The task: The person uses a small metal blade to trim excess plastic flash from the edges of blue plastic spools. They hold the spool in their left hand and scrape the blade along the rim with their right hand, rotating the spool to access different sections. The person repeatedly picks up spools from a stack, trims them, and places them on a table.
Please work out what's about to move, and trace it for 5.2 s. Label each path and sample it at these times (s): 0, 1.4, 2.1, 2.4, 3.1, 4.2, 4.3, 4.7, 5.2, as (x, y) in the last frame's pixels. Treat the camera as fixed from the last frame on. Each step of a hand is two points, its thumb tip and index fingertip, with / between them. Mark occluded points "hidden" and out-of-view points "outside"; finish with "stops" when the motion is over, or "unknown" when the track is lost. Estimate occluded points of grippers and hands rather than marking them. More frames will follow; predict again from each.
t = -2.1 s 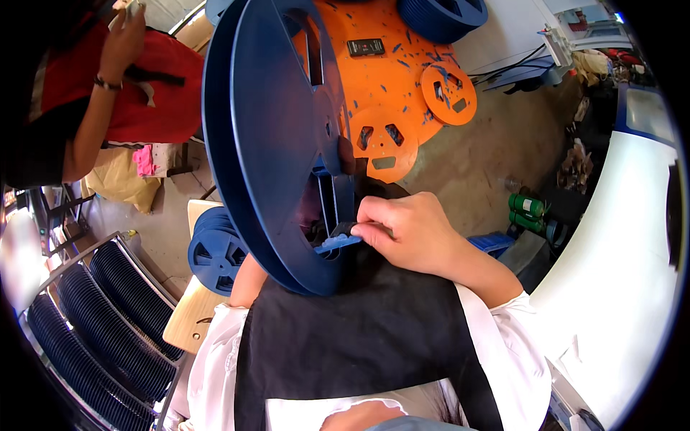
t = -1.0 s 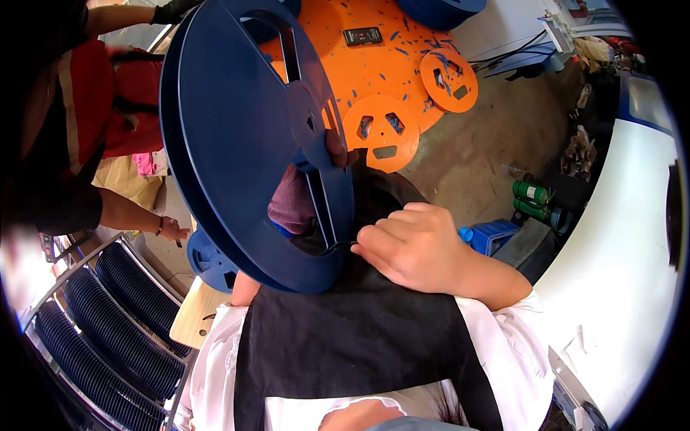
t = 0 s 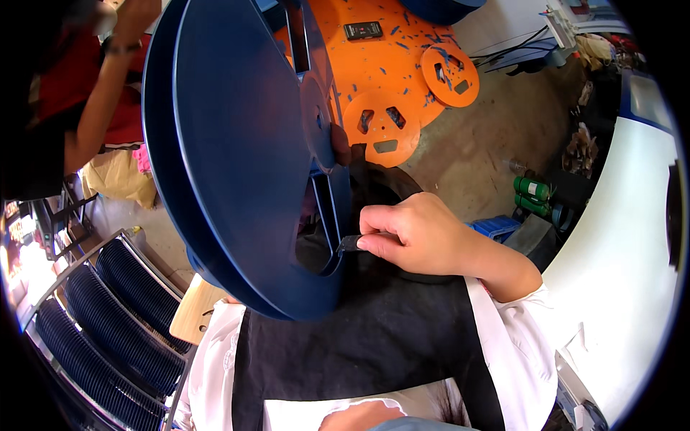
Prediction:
small metal blade: (350, 244) (364, 251) (342, 188) (335, 185) (337, 190) (355, 166) (352, 164) (351, 164) (436, 108)
blue plastic spool: (250, 151) (225, 172) (247, 129) (251, 129) (260, 129) (274, 125) (275, 125) (277, 123) (237, 115)
left hand: (305, 126)/(328, 125) (301, 135)/(316, 138) (296, 123)/(311, 123) (299, 119)/(319, 120) (292, 130)/(314, 120) (298, 123)/(331, 120) (299, 121)/(333, 119) (293, 123)/(334, 116) (231, 126)/(318, 87)
right hand: (365, 245)/(376, 239) (363, 250)/(359, 242) (360, 197)/(357, 173) (359, 191)/(354, 174) (363, 185)/(355, 177) (375, 166)/(381, 162) (372, 163)/(381, 161) (373, 168)/(386, 167) (443, 99)/(426, 108)

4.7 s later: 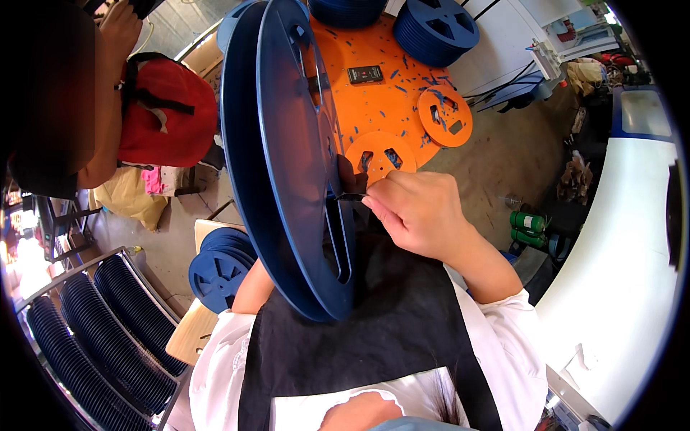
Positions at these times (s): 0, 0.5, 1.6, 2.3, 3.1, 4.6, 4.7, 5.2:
small metal blade: (350, 197) (423, 150) (405, 162) (410, 166) hidden hidden hidden (382, 179)
blue plastic spool: (289, 159) (270, 114) (432, 151) (432, 165) (634, 245) (225, 266) (224, 281) (209, 295)
left hand: (304, 160)/(337, 156) (253, 158)/(326, 131) (262, 187)/(355, 180) (274, 207)/(357, 195) (286, 152)/(389, 166) (272, 193)/(320, 195) (262, 233)/(288, 216) (233, 283)/(228, 308)
right hand: (369, 201)/(380, 200) (429, 142)/(415, 149) (424, 170)/(422, 161) (430, 177)/(429, 169) (443, 98)/(434, 91) (385, 141)/(384, 146) (385, 164)/(385, 167) (376, 173)/(377, 176)

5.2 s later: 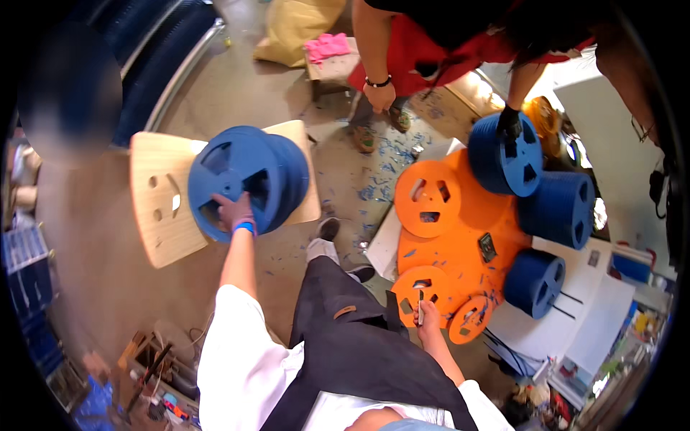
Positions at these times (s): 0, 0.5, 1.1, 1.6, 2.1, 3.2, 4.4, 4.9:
small metal blade: (419, 305) (402, 311) (415, 333) (503, 288) (537, 325) (477, 350) (442, 360) (419, 368)
blue plastic spool: (235, 181) (250, 175) stops
blue plastic spool: hidden (514, 153) (511, 145) (523, 263) (502, 309) (506, 319) (477, 298) (492, 323)
left hand: (249, 194)/(214, 196) (281, 177)/(259, 162) (468, 137)/(474, 129) (476, 289)/(478, 270) (478, 294)/(479, 286) (504, 287)/(507, 302) (483, 289)/(484, 297) (494, 313)/(495, 317)
right hand: (422, 298)/(420, 299) (406, 304)/(403, 306) (418, 330)/(415, 330) (509, 287)/(510, 282) (545, 326)/(542, 322) (476, 354)/(480, 355) (440, 367)/(445, 372) (421, 373)/(425, 375)

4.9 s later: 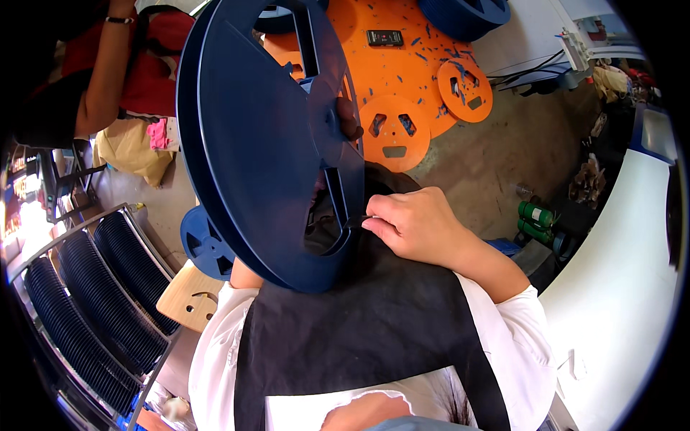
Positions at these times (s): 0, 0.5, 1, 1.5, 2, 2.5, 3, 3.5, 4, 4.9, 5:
small metal blade: (357, 222) (358, 225) (344, 182) (344, 166) (354, 170) (427, 91) (382, 93) hidden hidden (345, 19) (327, 8)
blue plastic spool: (273, 140) (267, 138) (272, 137) (275, 133) (280, 134) (290, 109) (308, 94) (313, 95) (320, 98) (365, 99) (367, 102)
left hand: (321, 107)/(343, 101) (304, 98)/(331, 90) (304, 96)/(332, 90) (298, 94)/(333, 86) (294, 95)/(335, 84) (306, 112)/(352, 89) (307, 124)/(356, 109) (314, 133)/(365, 118) (314, 137)/(370, 127) (275, 134)/(364, 137) (278, 135)/(368, 142)
right hand: (367, 223)/(379, 219) (369, 226)/(382, 223) (370, 183)/(368, 181) (358, 170)/(374, 165) (361, 174)/(373, 168) (428, 100)/(431, 99) (405, 102)/(402, 97) (417, 105)/(413, 101) (427, 112)/(424, 108) (344, 12)/(337, 19) (333, 0)/(327, 10)

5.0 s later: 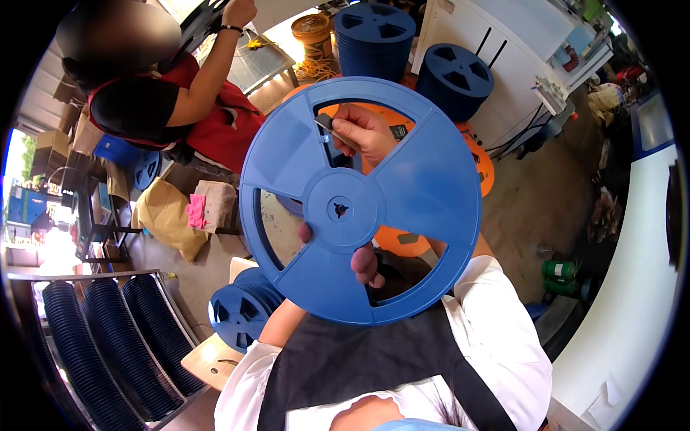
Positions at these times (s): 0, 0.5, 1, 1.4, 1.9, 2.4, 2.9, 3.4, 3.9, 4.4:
small metal blade: (330, 127) (334, 137) (450, 250) (481, 285) (477, 266) (466, 274) (404, 228) (334, 240) (351, 269) (359, 310)
blue plastic spool: (356, 201) (359, 199) (374, 175) (410, 211) (400, 199) (405, 208) stops
blue plastic spool: hidden hidden hidden (315, 169) (315, 169) (319, 172) (328, 181) (289, 215) (296, 233) (299, 236)
left hand: (299, 226)/(358, 229) (305, 223)/(367, 224) (328, 202)/(384, 201) (414, 235)/(397, 205) (395, 225)/(395, 204) (305, 184)/(313, 150) (313, 207)/(300, 170) (304, 236)/(335, 207) (325, 265)/(345, 222) (327, 273)/(351, 225)
right hand: (333, 121)/(330, 129) (338, 137)/(339, 147) (415, 143)/(403, 151) (489, 274)/(485, 275) (479, 256)/(477, 261) (468, 265)/(466, 269) (407, 228)/(406, 232) (343, 242)/(350, 239) (363, 273)/(371, 270) (366, 311)/(375, 311)

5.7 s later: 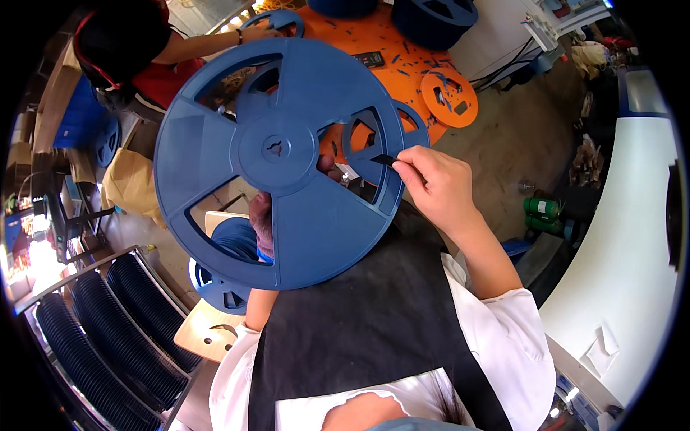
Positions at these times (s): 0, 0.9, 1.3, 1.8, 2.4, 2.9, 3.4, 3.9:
small metal blade: (385, 161) (389, 155) (416, 142) (447, 128) (477, 115) (314, 63) (322, 104) (452, 191)
blue plastic spool: (278, 159) (278, 174) (285, 169) (288, 171) (292, 167) (347, 166) (343, 163) (344, 110)
left hand: (248, 190)/(305, 145) (250, 212)/(319, 175) (254, 211)/(322, 174) (256, 218)/(327, 171) (237, 222)/(310, 170) (285, 204)/(371, 194) (286, 198)/(368, 184) (339, 112)/(373, 118)
right hand: (395, 164)/(406, 163) (413, 159)/(411, 155) (404, 159)/(404, 159) (408, 160)/(408, 158) (480, 103)/(472, 106) (320, 61)/(316, 68) (331, 101)/(328, 108) (455, 181)/(450, 185)

